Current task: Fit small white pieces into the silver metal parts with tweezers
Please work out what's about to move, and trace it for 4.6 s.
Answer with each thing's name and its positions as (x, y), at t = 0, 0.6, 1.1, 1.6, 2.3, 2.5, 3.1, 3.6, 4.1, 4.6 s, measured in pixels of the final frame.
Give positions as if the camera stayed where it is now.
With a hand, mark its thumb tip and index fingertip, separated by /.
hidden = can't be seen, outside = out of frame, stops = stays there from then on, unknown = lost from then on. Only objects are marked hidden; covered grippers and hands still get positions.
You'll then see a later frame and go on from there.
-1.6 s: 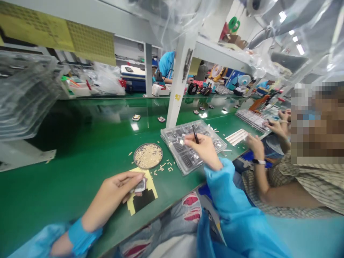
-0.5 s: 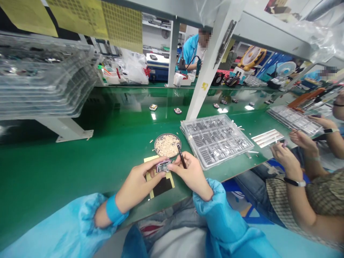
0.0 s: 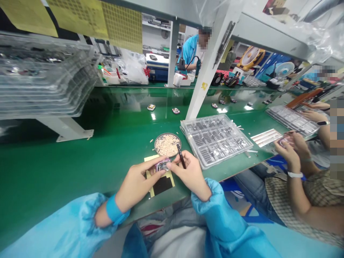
black tweezers: (181, 157) (172, 159) (174, 157) (175, 156) (170, 164) (168, 159) (179, 142) (183, 158) (178, 165) (188, 162)
purple-rimmed silver casing: (163, 166) (163, 164) (163, 165) (162, 166) (159, 166) (158, 159) (113, 119) stops
purple-rimmed silver casing: (176, 110) (176, 110) (176, 110) (176, 110) (176, 110) (176, 110) (176, 110) (160, 144) (160, 167) (159, 166)
left hand: (165, 169)/(166, 157) (164, 167)/(167, 158) (163, 168)/(166, 160) (162, 167)/(165, 158) (159, 167)/(163, 159) (157, 159)/(160, 152) (169, 113)/(166, 107) (167, 147)/(164, 138) (166, 166)/(164, 163) (165, 166)/(164, 162)
right hand: (167, 165)/(175, 162) (159, 168)/(163, 163) (160, 165)/(167, 167) (170, 158)/(168, 159) (164, 166)/(161, 163) (164, 160)/(163, 158) (177, 144)/(177, 150) (176, 164)/(176, 162) (175, 167)/(175, 166) (178, 165)/(178, 163)

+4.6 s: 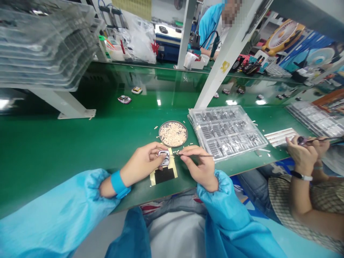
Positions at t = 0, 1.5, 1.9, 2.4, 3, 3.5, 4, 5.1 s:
black tweezers: (195, 156) (191, 157) (192, 161) (192, 156) (194, 154) (259, 118) (259, 117) (182, 151)
purple-rimmed silver casing: (163, 158) (161, 158) (162, 159) (166, 160) (174, 166) (182, 165) (168, 161) (167, 155)
left hand: (169, 156)/(167, 151) (169, 155)/(168, 150) (169, 156)/(169, 153) (170, 157)/(170, 153) (171, 161)/(171, 157) (173, 160)/(168, 154) (162, 149)/(168, 147) (167, 160)/(167, 144)
right hand: (183, 157)/(184, 155) (180, 159)/(180, 158) (181, 163)/(182, 162) (182, 159)/(185, 158) (188, 160)/(190, 155) (252, 122)/(248, 123) (246, 120)/(248, 123) (170, 155)/(172, 163)

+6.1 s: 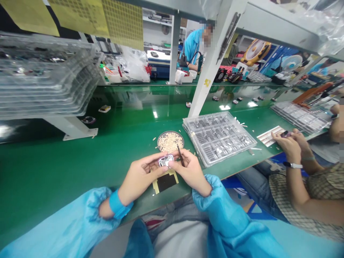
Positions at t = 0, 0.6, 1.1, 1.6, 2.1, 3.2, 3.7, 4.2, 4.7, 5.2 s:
black tweezers: (181, 156) (181, 156) (178, 156) (178, 155) (177, 161) (183, 148) (186, 155) (191, 152) (185, 155) (188, 156)
purple-rimmed silver casing: (166, 161) (167, 162) (168, 161) (168, 161) (164, 163) (152, 141) (141, 129) (130, 118) stops
purple-rimmed silver casing: (188, 105) (188, 105) (188, 105) (188, 105) (188, 105) (188, 105) (188, 105) (177, 129) (161, 162) (162, 162)
left hand: (167, 167)/(167, 153) (168, 168)/(168, 154) (166, 165)/(170, 155) (166, 164)/(169, 158) (164, 165)/(169, 160) (149, 142)/(149, 135) (169, 107)/(167, 101) unknown
right hand: (168, 164)/(171, 156) (168, 165)/(171, 157) (164, 164)/(168, 161) (164, 163)/(170, 159) (168, 166)/(166, 162) (179, 147)/(175, 147) (180, 155)/(181, 159) (182, 155)/(181, 158) (178, 159)/(178, 157) (180, 159)/(180, 157)

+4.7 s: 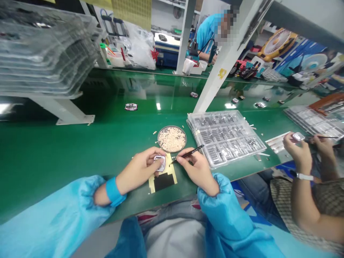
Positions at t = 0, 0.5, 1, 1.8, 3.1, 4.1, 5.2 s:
black tweezers: (187, 154) (190, 156) (186, 162) (186, 159) (266, 141) (186, 159) (185, 156)
purple-rimmed silver casing: (159, 163) (161, 162) (161, 163) (160, 163) (167, 171) (167, 163) (166, 162)
left hand: (167, 160)/(166, 157) (167, 159)/(167, 157) (167, 159)/(168, 156) (164, 158)/(169, 153) (167, 162)/(162, 160) (165, 169)/(167, 150) (166, 166)/(167, 151)
right hand: (178, 158)/(179, 156) (181, 159)/(181, 157) (175, 163)/(173, 161) (175, 163)/(176, 162) (256, 142)/(262, 147) (171, 164)/(179, 163) (170, 162)/(178, 161)

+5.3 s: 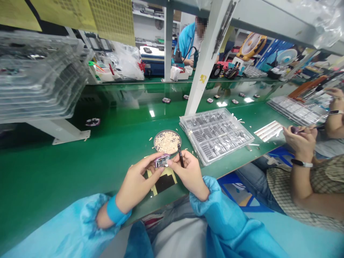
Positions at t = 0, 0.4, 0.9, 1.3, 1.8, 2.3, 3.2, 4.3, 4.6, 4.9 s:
black tweezers: (181, 156) (180, 156) (176, 155) (175, 153) (173, 156) (168, 161) (184, 151) (180, 158) (180, 158) (185, 162)
purple-rimmed silver casing: (162, 162) (163, 162) (164, 163) (163, 164) (161, 165) (158, 164) hidden (116, 119) stops
purple-rimmed silver casing: (167, 100) (167, 100) (167, 100) (167, 100) (167, 100) (167, 100) (156, 99) (158, 161) stops
left hand: (163, 167)/(164, 154) (163, 166)/(162, 153) (163, 167)/(166, 157) (161, 166)/(165, 159) (160, 165)/(164, 159) (159, 165)/(163, 159) (155, 106)/(153, 97) (164, 163)/(160, 161) (164, 162)/(161, 157) (163, 163)/(160, 157)
right hand: (167, 163)/(175, 162) (166, 164)/(172, 157) (160, 164)/(165, 162) (161, 164)/(166, 157) (167, 161)/(166, 158) (164, 166)/(161, 162) (179, 154)/(181, 161) (171, 166)/(171, 165) (171, 167)/(171, 164) (173, 168)/(173, 164)

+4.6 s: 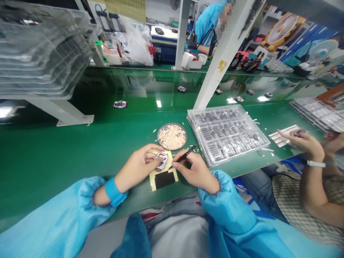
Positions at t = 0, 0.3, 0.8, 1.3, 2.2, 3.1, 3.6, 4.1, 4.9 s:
black tweezers: (184, 156) (189, 161) (188, 163) (195, 164) (267, 134) (236, 147) (208, 158) (182, 173) (185, 156)
purple-rimmed silver casing: (161, 161) (158, 160) (153, 162) (160, 174) (183, 178) (156, 187) (161, 182) (154, 178) (161, 171)
small dark metal insert: hidden hidden hidden hidden hidden hidden (199, 163) (164, 176) (165, 162)
left hand: (166, 158)/(164, 152) (165, 159)/(162, 152) (165, 158)/(161, 150) (171, 165)/(169, 158) (169, 164)/(168, 153) (164, 159)/(167, 160) (165, 164)/(168, 156) (161, 165)/(164, 157) (166, 170)/(167, 151)
right hand: (174, 164)/(174, 161) (176, 166)/(176, 162) (173, 168)/(173, 165) (179, 164)/(184, 163) (260, 134)/(262, 136) unknown

